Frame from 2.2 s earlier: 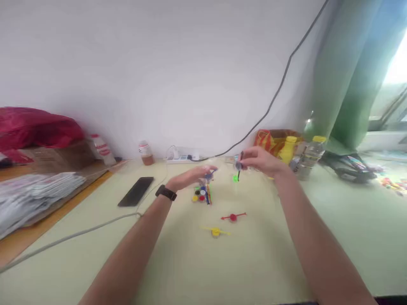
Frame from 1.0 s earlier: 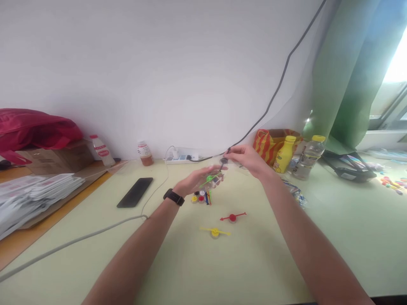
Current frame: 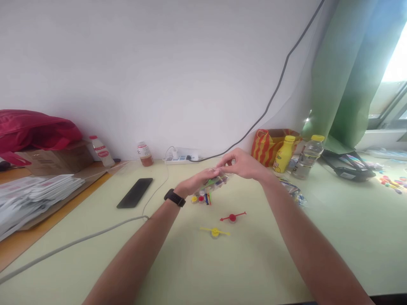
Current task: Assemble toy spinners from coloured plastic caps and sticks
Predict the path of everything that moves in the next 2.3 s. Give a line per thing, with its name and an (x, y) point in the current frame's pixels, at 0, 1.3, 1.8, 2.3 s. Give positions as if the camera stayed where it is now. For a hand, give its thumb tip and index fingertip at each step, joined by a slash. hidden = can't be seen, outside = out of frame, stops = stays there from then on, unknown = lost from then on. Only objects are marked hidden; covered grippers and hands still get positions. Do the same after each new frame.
clear plastic zip bag: (216, 179) (225, 171) (223, 172) (227, 173)
green toy spinner: (212, 182) (226, 178) (225, 176) (231, 182)
black toy spinner: (222, 177) (231, 175) (230, 179) (234, 181)
left hand: (219, 171)/(226, 178) (232, 182)/(231, 179) (230, 184)/(229, 172) (230, 187)/(227, 185)
right hand: (219, 170)/(220, 173) (238, 151)/(230, 150) (229, 156)/(226, 146) (233, 152)/(230, 149)

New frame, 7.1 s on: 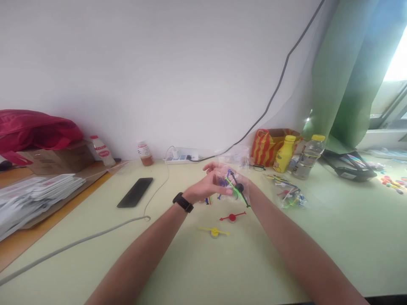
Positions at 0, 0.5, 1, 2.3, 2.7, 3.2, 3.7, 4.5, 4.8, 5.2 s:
clear plastic zip bag: (234, 181) (235, 181) (235, 180) (236, 182) (236, 182) (209, 162) (210, 172) (218, 175) stops
red toy spinner: (232, 218) (232, 218) (232, 218) (232, 218) (232, 218) (233, 218) (231, 199) (233, 158) (229, 172) (229, 177)
green toy spinner: (236, 192) (236, 194) (237, 193) (237, 194) (238, 194) (217, 168) (215, 178) hidden hidden hidden
black toy spinner: (240, 187) (240, 189) (241, 189) (241, 190) (241, 190) (219, 164) (219, 176) (225, 184) (226, 188) (224, 183)
left hand: (233, 194)/(232, 187) (234, 196)/(233, 189) (234, 195)/(236, 189) (235, 196)/(236, 190) (234, 195)/(235, 189) (216, 172)/(215, 167) (218, 178)/(217, 173) (224, 190)/(227, 175) (225, 194)/(229, 179) (225, 188)/(227, 176)

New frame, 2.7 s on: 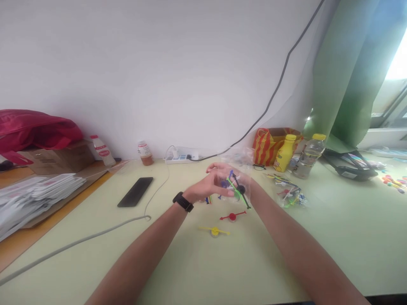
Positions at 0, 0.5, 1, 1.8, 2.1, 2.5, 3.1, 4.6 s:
clear plastic zip bag: (237, 181) (209, 161) (211, 171) (218, 175) (221, 178) (220, 176) (220, 178) (216, 173)
red toy spinner: (233, 216) (233, 217) (231, 198) (233, 158) (230, 171) (230, 176) (228, 180) (223, 175)
green toy spinner: (238, 193) (217, 168) (215, 178) hidden hidden hidden hidden hidden
black toy spinner: (242, 190) (219, 163) (219, 175) (225, 183) (226, 187) (225, 182) (225, 183) (220, 176)
left hand: (234, 195)/(235, 188) (216, 171)/(215, 166) (218, 177)/(217, 172) (224, 190)/(227, 175) (225, 193)/(229, 178) (225, 188)/(227, 175) (227, 189)/(229, 179) (223, 182)/(223, 171)
right hand: (214, 179)/(209, 176) (238, 223)/(234, 215) (231, 200)/(231, 197) (232, 158)/(233, 159) (229, 163)/(231, 168) (227, 161)/(233, 166) (225, 175)/(224, 175) (228, 160)/(226, 156)

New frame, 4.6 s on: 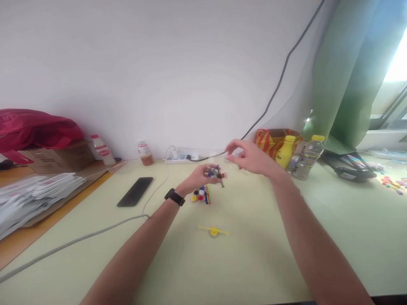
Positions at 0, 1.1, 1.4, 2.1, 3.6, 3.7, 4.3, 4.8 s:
clear plastic zip bag: (216, 173) (214, 174) (218, 173) (219, 174) (222, 183) (222, 183) (224, 189) (228, 194)
red toy spinner: (223, 175) (221, 179) (225, 180) (226, 178) (228, 185) (228, 187) (230, 193) (238, 194)
yellow toy spinner: (214, 231) (228, 153) (229, 157) (228, 154) (223, 178) (223, 179) (222, 184) (219, 189)
black toy spinner: (220, 176) (217, 179) (222, 180) (222, 179) hidden hidden hidden (235, 196)
left hand: (222, 182)/(222, 172) (220, 185)/(220, 173) (223, 187)/(224, 175) (225, 186)/(225, 175) (228, 188)/(229, 181) (228, 189)/(230, 181) (230, 193)/(230, 187) (230, 185)/(231, 184)
right hand: (227, 160)/(226, 156) (228, 156)/(229, 158) (232, 160)/(231, 162) (230, 156)/(231, 156) (225, 175)/(224, 175) (225, 178)/(223, 176) (228, 183)/(221, 183) (229, 182)/(228, 186)

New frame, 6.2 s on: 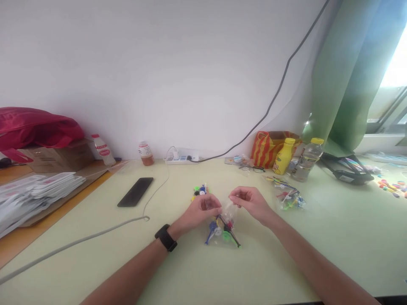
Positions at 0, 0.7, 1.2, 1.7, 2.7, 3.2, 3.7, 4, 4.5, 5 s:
clear plastic zip bag: (223, 226) (224, 221) (224, 219) (224, 220) (222, 225) (222, 223) (223, 220) (221, 215) (221, 212) (222, 210)
red toy spinner: (230, 225) (231, 223) (232, 219) (232, 219) (229, 223) (229, 222) (230, 218) (229, 215) (229, 211) (229, 208)
yellow toy spinner: (216, 220) (217, 218) (220, 219) (220, 218) (221, 221) (221, 221) (220, 217) (220, 213) (220, 209) (220, 207)
green toy spinner: (226, 236) (229, 234) (229, 230) (229, 229) (227, 235) (228, 235) (228, 230) (225, 224) (226, 220) (226, 218)
black toy spinner: (228, 229) (229, 226) (230, 223) (229, 222) (227, 227) (228, 226) (228, 222) (226, 218) (227, 214) (227, 212)
left hand: (224, 211)/(221, 211) (214, 196)/(213, 195) (211, 196)/(215, 199) (218, 200)/(216, 197) (220, 202)/(219, 204) (218, 202)/(217, 204) (215, 202)/(215, 200) (213, 198)/(215, 199) (213, 198)/(213, 199) (213, 198)/(213, 195)
right hand: (229, 199)/(231, 201) (232, 198)/(229, 195) (239, 197)/(232, 201) (233, 193)/(229, 193) (225, 201)/(226, 206) (228, 202)/(227, 205) (232, 201)/(227, 200) (234, 197)/(227, 199) stops

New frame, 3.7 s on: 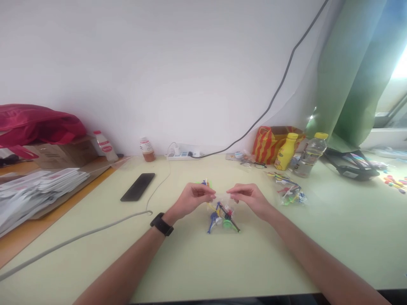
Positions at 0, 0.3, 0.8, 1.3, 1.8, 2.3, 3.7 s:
clear plastic zip bag: (223, 214) (221, 210) (222, 207) (222, 205) (223, 204) (221, 208) (291, 194)
red toy spinner: (230, 213) (228, 209) (229, 205) (229, 203) (230, 201) hidden hidden
yellow toy spinner: (220, 211) (220, 207) (220, 204) (220, 202) (222, 201) (221, 205) hidden
green toy spinner: (228, 224) (225, 218) (226, 215) (226, 213) (228, 210) (227, 214) hidden
black toy spinner: (228, 216) (226, 212) (227, 209) (227, 207) (228, 204) (228, 208) hidden
left hand: (215, 197)/(215, 195) (213, 193)/(215, 194) (214, 193)/(213, 194) (213, 193)/(214, 190) (213, 193)/(212, 195) (217, 196)/(220, 194) (206, 186)/(207, 189)
right hand: (232, 196)/(227, 195) (234, 192)/(227, 194) (230, 192)/(229, 193) (231, 192)/(228, 190) (233, 192)/(229, 193) (227, 197)/(226, 199) (246, 184)/(243, 190)

